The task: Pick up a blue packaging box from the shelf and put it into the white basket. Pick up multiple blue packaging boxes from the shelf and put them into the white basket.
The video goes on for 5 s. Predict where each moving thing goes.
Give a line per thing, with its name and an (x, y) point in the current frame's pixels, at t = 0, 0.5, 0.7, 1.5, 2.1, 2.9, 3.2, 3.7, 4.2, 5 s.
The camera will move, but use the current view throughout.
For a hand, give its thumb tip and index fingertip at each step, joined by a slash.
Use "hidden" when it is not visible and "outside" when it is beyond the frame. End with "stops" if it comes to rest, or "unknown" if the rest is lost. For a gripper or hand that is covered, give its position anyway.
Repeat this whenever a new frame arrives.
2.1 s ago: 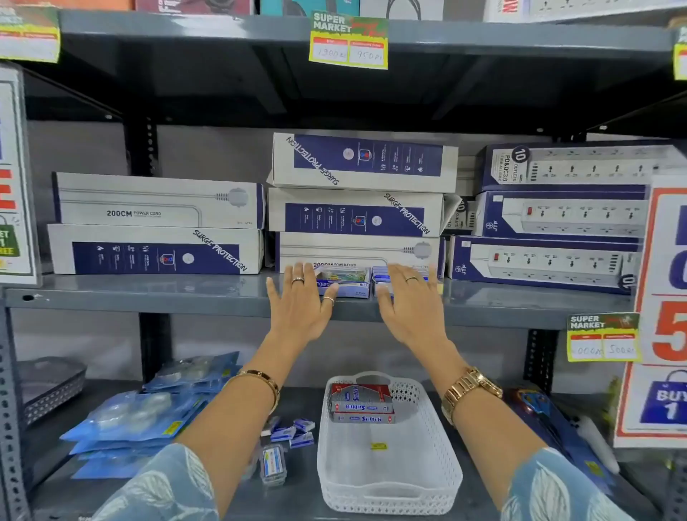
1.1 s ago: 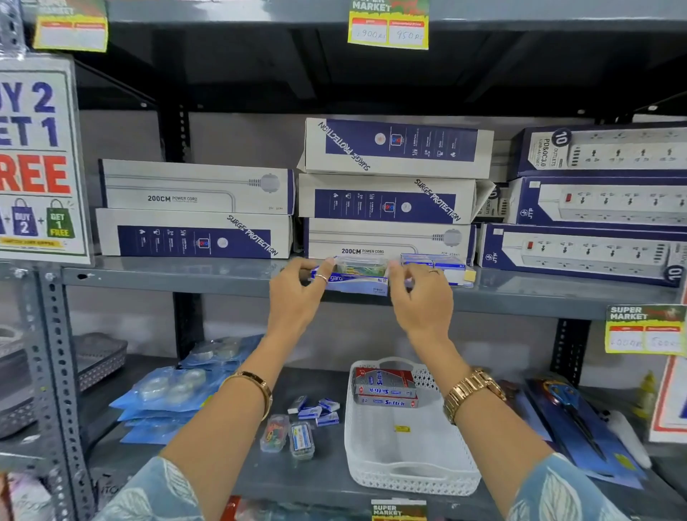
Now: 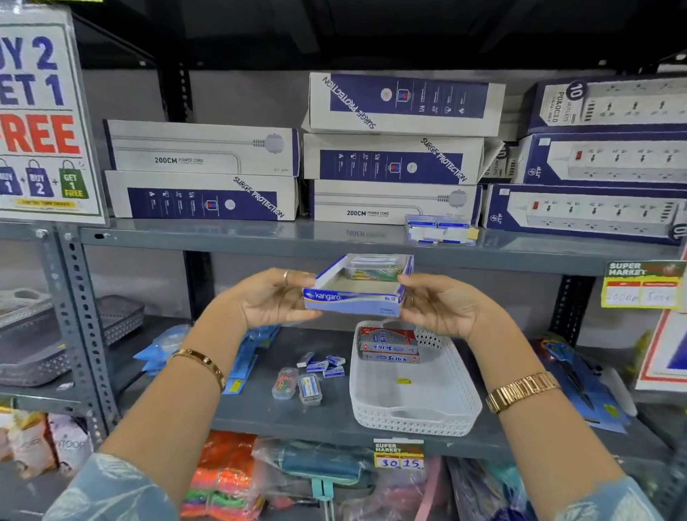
open blue Kangaro cardboard box: (360, 285) (380, 345) (385, 365) (385, 387) (386, 386) stops
bundle of blue and white staple boxes: (441, 230) (441, 230) (441, 230) (441, 230) (441, 230) (441, 230) (441, 230) (441, 230) (440, 230) (453, 248)
left hand: (313, 295)/(333, 289) (350, 358)/(362, 352) (353, 377)/(366, 372) (366, 386)/(366, 387) (358, 370)/(359, 361) (399, 276)/(403, 262) (415, 233)/(405, 219) (419, 209)/(406, 225) (423, 200)/(420, 219) (413, 182)/(423, 222)
right hand: (404, 292)/(378, 286) (405, 352)/(401, 354) (410, 373)/(406, 373) (407, 406)/(404, 396) (408, 387)/(416, 378) (457, 257)/(461, 249) (479, 215)/(485, 203) (460, 199)/(466, 218) (453, 184)/(456, 206) (498, 210)/(476, 220)

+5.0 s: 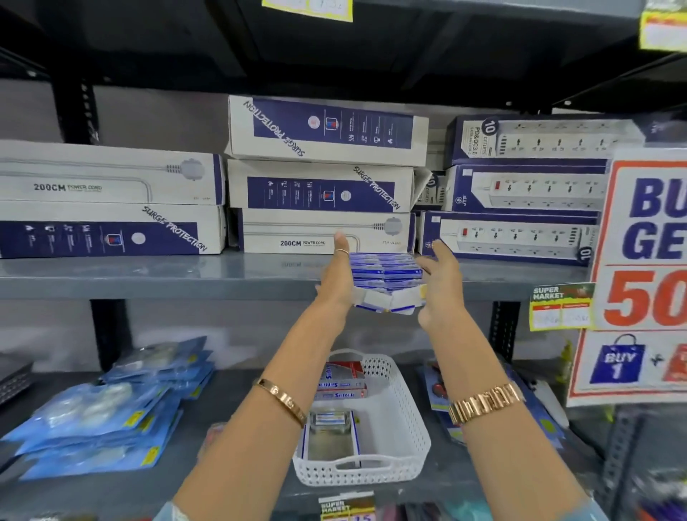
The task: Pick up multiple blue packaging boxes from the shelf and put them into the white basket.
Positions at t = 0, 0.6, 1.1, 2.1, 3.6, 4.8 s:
bundle of blue and white staple boxes: (386, 283) (394, 344) (379, 379) (382, 426) (381, 434) (381, 434)
left hand: (339, 216)/(357, 254) (352, 314)/(379, 318) (352, 364)/(368, 362) (371, 411)/(376, 402) (333, 345)/(325, 313) (220, 388)/(213, 366)
right hand: (428, 242)/(407, 252) (428, 324)/(411, 323) (408, 371)/(395, 359) (402, 420)/(394, 422) (385, 356)/(397, 320) (279, 388)/(285, 363)

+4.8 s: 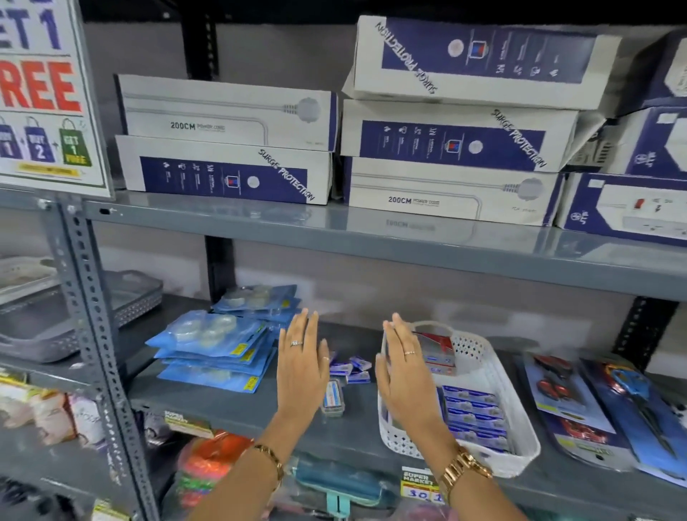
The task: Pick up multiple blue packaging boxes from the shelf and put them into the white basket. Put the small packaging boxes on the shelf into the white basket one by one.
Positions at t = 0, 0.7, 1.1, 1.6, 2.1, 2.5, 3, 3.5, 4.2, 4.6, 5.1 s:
clear plastic case with blue-white label: (333, 396) (327, 394) (330, 411) (329, 373) (406, 378) (407, 404) stops
clear plastic case of coloured clips: (304, 386) (304, 386) (304, 386) (304, 386) (304, 386) (304, 386) (304, 386) (304, 386) (298, 396) (307, 397) (359, 364)
left hand: (322, 341)/(314, 318) (298, 413)/(278, 378) (305, 412)/(287, 383) (304, 413)/(287, 390) (346, 430)/(319, 406) (352, 425)/(331, 450) (349, 425)/(329, 444) (325, 423)/(307, 434) (298, 419)/(270, 399) (298, 427)/(272, 435) (318, 427)/(291, 400)
right hand: (379, 352)/(384, 328) (343, 403)/(320, 386) (346, 420)/(335, 394) (346, 383)/(340, 355) (408, 387)/(408, 361) (422, 412)/(411, 391) (418, 408)/(413, 401) (397, 376)/(380, 368) (318, 393)/(284, 370) (313, 388)/(301, 377) (351, 382)/(360, 355)

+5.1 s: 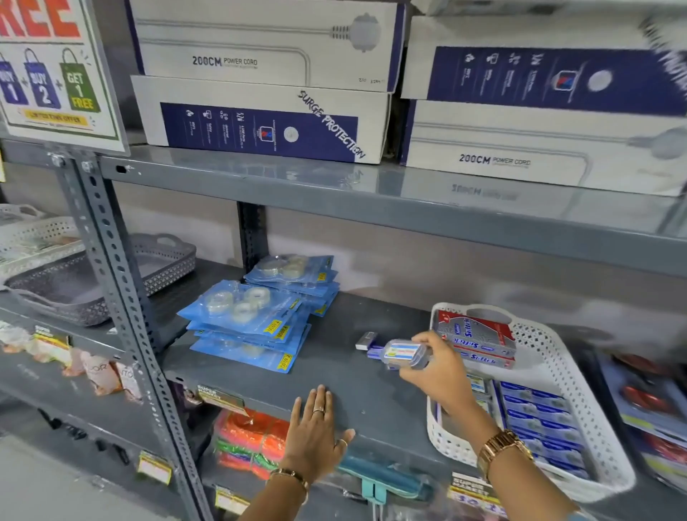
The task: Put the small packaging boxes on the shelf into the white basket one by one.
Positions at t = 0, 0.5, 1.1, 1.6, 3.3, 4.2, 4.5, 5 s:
clear plastic case of coloured clips: (406, 353) (508, 398) (460, 423) (457, 425) (466, 424) stops
small blue staple box: (380, 352) (380, 352) (380, 352) (380, 352) (380, 352) (375, 350) (377, 347) (450, 348)
left hand: (359, 422)/(328, 385) (404, 441)/(377, 400) (402, 444)/(379, 399) (403, 444)/(379, 398) (374, 427)/(350, 387) (348, 404)/(330, 421) (348, 400)/(328, 419) (377, 407)/(358, 373)
right hand: (398, 375)/(409, 345) (494, 411)/(512, 389) (454, 401)/(478, 399) (471, 422)/(465, 425) (454, 408)/(461, 389) (380, 351)/(380, 343) (386, 350)/(383, 339) (465, 360)/(457, 329)

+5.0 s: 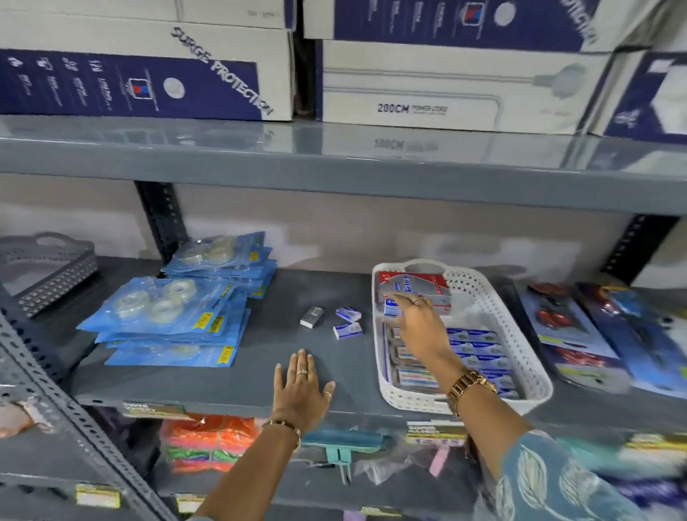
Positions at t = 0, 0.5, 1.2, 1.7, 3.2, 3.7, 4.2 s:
small blue staple box: (392, 307) (468, 372) hidden hidden hidden hidden hidden
small blue staple box: (348, 331) (348, 331) (348, 331) (348, 331) (348, 331) (337, 340) (338, 333)
left hand: (329, 378)/(306, 349) (354, 374)/(329, 349) (348, 373)/(324, 348) (326, 363)/(295, 337) (345, 368)/(316, 342) (332, 369)/(299, 338) (330, 370)/(299, 336)
right hand: (406, 316)/(396, 287) (478, 383)/(461, 364) (447, 340)/(444, 345) (361, 315)/(344, 306) (374, 316)/(364, 308) (338, 356)/(342, 331) (341, 338)/(338, 330)

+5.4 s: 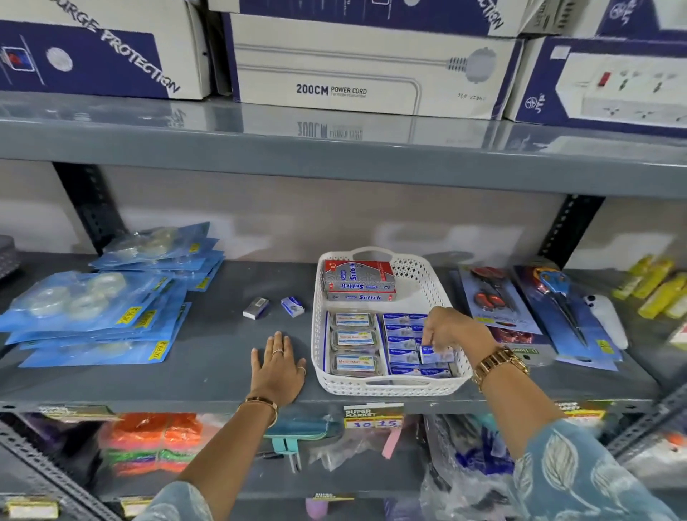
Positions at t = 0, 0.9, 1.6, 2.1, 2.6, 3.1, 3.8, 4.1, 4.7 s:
small blue staple box: (292, 306) (292, 306) (292, 306) (284, 306) (296, 291) (352, 357) (355, 357) (382, 336) (416, 363)
left hand: (300, 355)/(284, 332) (297, 354)/(279, 331) (257, 345)/(242, 321) (260, 336)/(242, 316) (283, 347)/(267, 322) (298, 361)/(277, 336) (296, 365)/(275, 341) (302, 364)/(282, 340) (306, 363)/(287, 339)
right hand: (437, 349)/(427, 342) (413, 322)/(411, 318) (294, 287)/(288, 283) (289, 304)/(291, 298) (301, 295)/(297, 281) (352, 316)/(343, 303) (345, 349)/(351, 352) (372, 326)/(380, 328) (421, 364)/(422, 359)

